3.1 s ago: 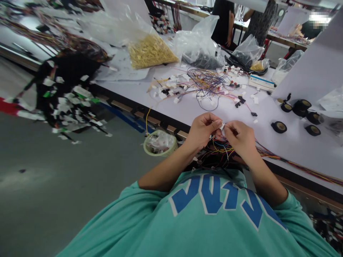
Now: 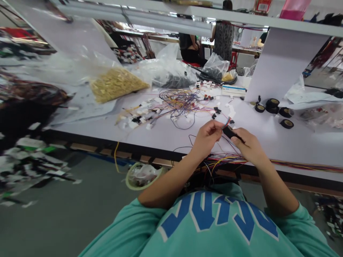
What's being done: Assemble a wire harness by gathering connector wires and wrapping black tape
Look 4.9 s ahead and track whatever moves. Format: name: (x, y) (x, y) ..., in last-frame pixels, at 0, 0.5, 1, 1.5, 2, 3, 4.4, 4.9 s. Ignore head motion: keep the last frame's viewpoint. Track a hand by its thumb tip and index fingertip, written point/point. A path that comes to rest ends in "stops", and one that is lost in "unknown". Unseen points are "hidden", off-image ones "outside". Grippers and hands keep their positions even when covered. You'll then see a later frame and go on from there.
multicolored wire harness with white connectors: (219, 151) (217, 155) (217, 151) (218, 157) (217, 154) (210, 157) (212, 156) (208, 160)
black tape roll: (232, 133) (229, 127) (215, 121) (224, 144) (211, 123) (200, 131) (206, 130) (197, 132)
left hand: (225, 132)/(223, 128) (225, 129)/(222, 133) (224, 137)/(228, 128) (226, 145)/(223, 137) (228, 134)/(221, 126) (214, 140)/(214, 129) (211, 137)/(208, 139) (203, 135)/(211, 126)
right hand: (231, 138)/(227, 137) (228, 136)/(227, 126) (220, 139)/(217, 126) (226, 135)/(228, 134) (223, 134)/(223, 136) (215, 135)/(219, 136) (213, 135)/(217, 136) (210, 140)/(212, 143)

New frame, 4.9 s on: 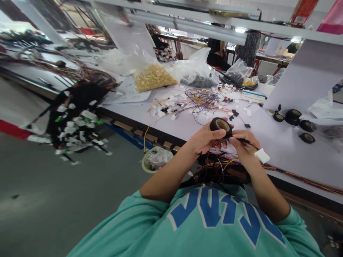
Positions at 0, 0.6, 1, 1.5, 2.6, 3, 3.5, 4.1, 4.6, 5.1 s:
black tape roll: (221, 128) (225, 128) (219, 126) (225, 129) (221, 123) (216, 126) (221, 127) (214, 129) (222, 139) (219, 149)
left hand: (228, 131)/(231, 126) (230, 136)/(227, 139) (232, 134)/(229, 136) (226, 136)/(224, 139) (223, 133)/(218, 123) (224, 133)/(223, 125) (221, 134)/(221, 136) (227, 142)/(221, 128) (225, 136)/(221, 137) (219, 142)/(216, 141)
right hand: (230, 138)/(231, 141) (231, 134)/(233, 137) (232, 132)/(234, 136) (229, 133)/(231, 135) (227, 131)/(227, 135) (227, 129)/(231, 133) (225, 133)/(226, 135) (229, 129)/(230, 135) (228, 131)/(228, 132) (229, 133)/(226, 133)

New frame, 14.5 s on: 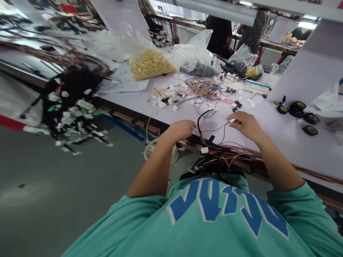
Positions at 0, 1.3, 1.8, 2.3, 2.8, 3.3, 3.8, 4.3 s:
black tape roll: (239, 119) (239, 119) (227, 119) (226, 120) (224, 108) (233, 120) (223, 106) (226, 118)
left hand: (193, 130)/(196, 133) (212, 113)/(212, 114) (217, 114)/(216, 115) (221, 120)/(222, 118) (228, 118)/(221, 112) (228, 123)/(224, 122) (228, 114)/(222, 110) (227, 135)/(223, 120)
right hand: (230, 124)/(225, 122) (229, 108)/(224, 102) (227, 122)/(225, 117) (224, 122)/(222, 119) (226, 116)/(222, 115) (230, 111)/(230, 118) (228, 116)/(226, 118) (227, 111)/(230, 114)

